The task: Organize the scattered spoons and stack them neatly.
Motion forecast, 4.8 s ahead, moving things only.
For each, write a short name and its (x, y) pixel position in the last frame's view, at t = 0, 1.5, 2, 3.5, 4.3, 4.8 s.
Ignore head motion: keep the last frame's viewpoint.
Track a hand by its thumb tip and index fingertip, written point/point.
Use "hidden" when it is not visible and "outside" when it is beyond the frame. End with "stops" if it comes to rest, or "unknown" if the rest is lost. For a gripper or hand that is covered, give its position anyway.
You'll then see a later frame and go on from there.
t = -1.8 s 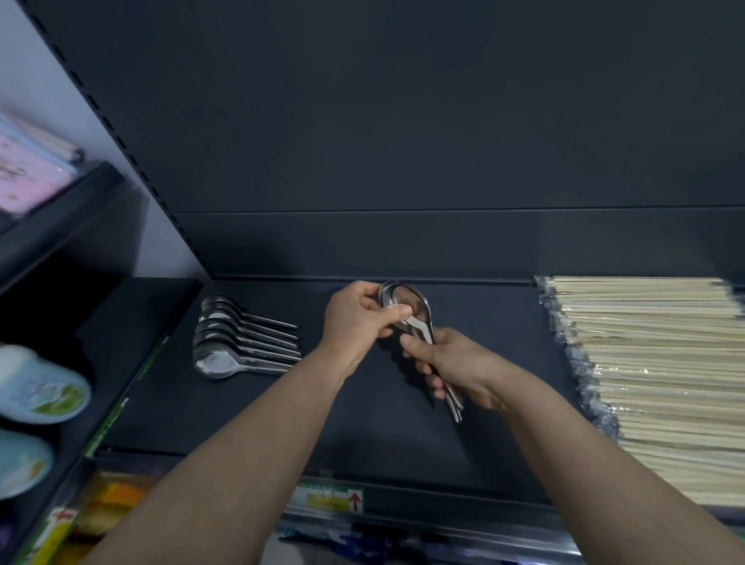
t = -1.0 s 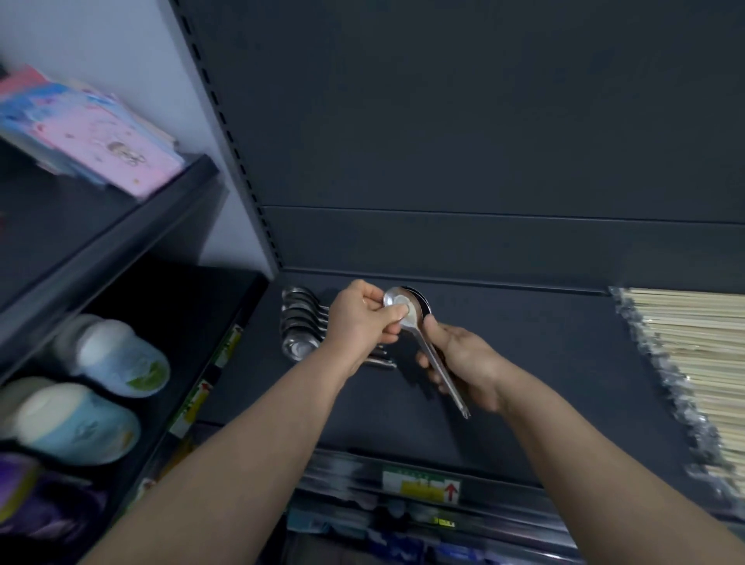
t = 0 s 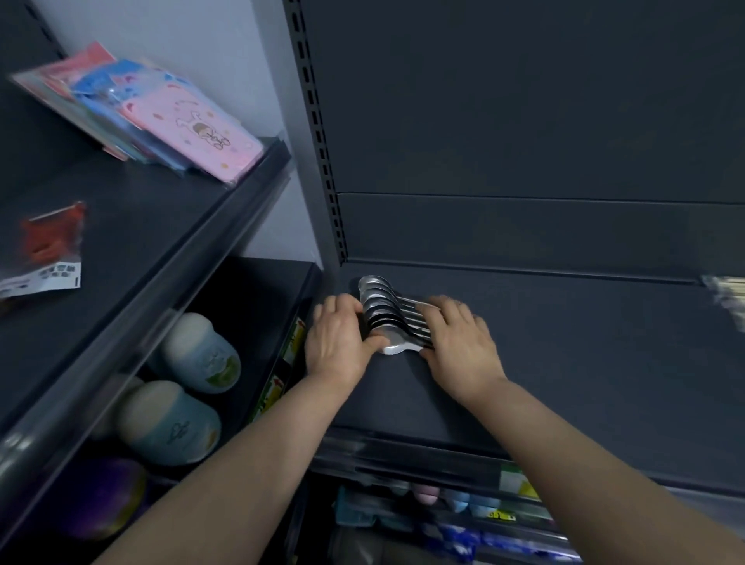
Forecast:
nested stack of metal spoons: (393, 317) (525, 350) (524, 357) (508, 337) (516, 326) (522, 333)
left hand: (384, 334)/(358, 305) (530, 360)/(517, 325) (534, 372)/(504, 313) (530, 364)/(480, 284) (529, 332)/(502, 280) (538, 351)/(504, 289)
right hand: (424, 344)/(419, 303) (569, 371)/(563, 339) (566, 381)/(567, 332) (541, 364)/(545, 306) (548, 340)/(545, 297) (549, 360)/(553, 314)

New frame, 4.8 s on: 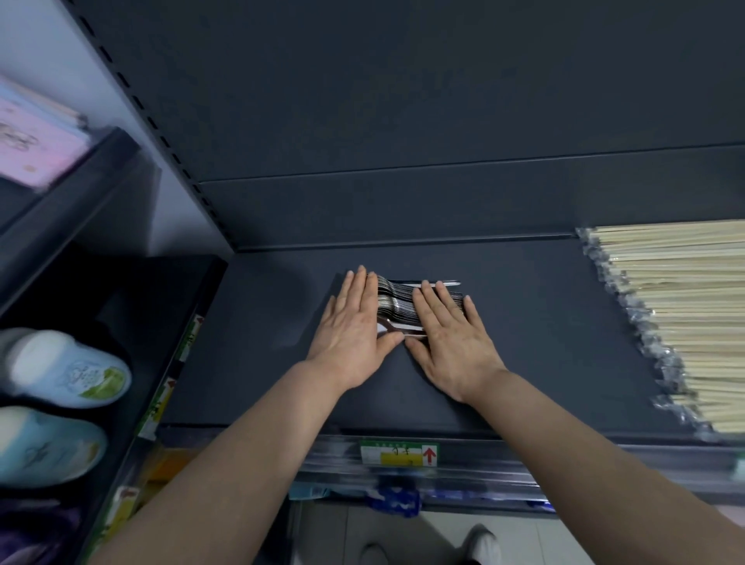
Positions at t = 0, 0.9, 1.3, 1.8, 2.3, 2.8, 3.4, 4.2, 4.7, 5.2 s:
nested stack of metal spoons: (397, 306) (399, 305) (399, 311) (400, 317) (395, 315) (391, 322) (391, 329) (396, 338) (397, 343) (391, 346)
left hand: (402, 324)/(368, 266) (376, 271)/(362, 259) (383, 287)/(382, 270) (400, 316)/(379, 268) (395, 326)/(367, 277) (394, 338)/(365, 284) (396, 351)/(362, 294) (397, 369)/(368, 307) (399, 378)/(363, 315) (374, 326)/(340, 283)
right hand: (407, 332)/(418, 285) (404, 325)/(417, 271) (405, 326)/(417, 277) (400, 333)/(415, 282) (404, 344)/(415, 289) (407, 354)/(407, 299) (409, 370)/(408, 309) (410, 383)/(413, 327) (411, 395)/(415, 338) (405, 358)/(409, 310)

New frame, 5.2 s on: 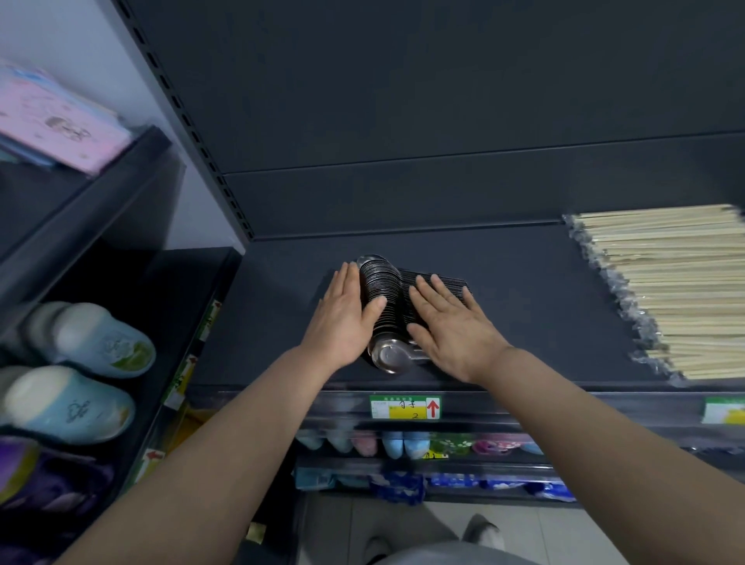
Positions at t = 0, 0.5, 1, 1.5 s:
left hand: (382, 294)/(351, 259) (373, 255)/(366, 244) (377, 253)/(377, 244) (375, 266)/(384, 260)
right hand: (410, 321)/(413, 282) (395, 299)/(397, 265) (396, 301)/(397, 269) (421, 300)/(413, 279)

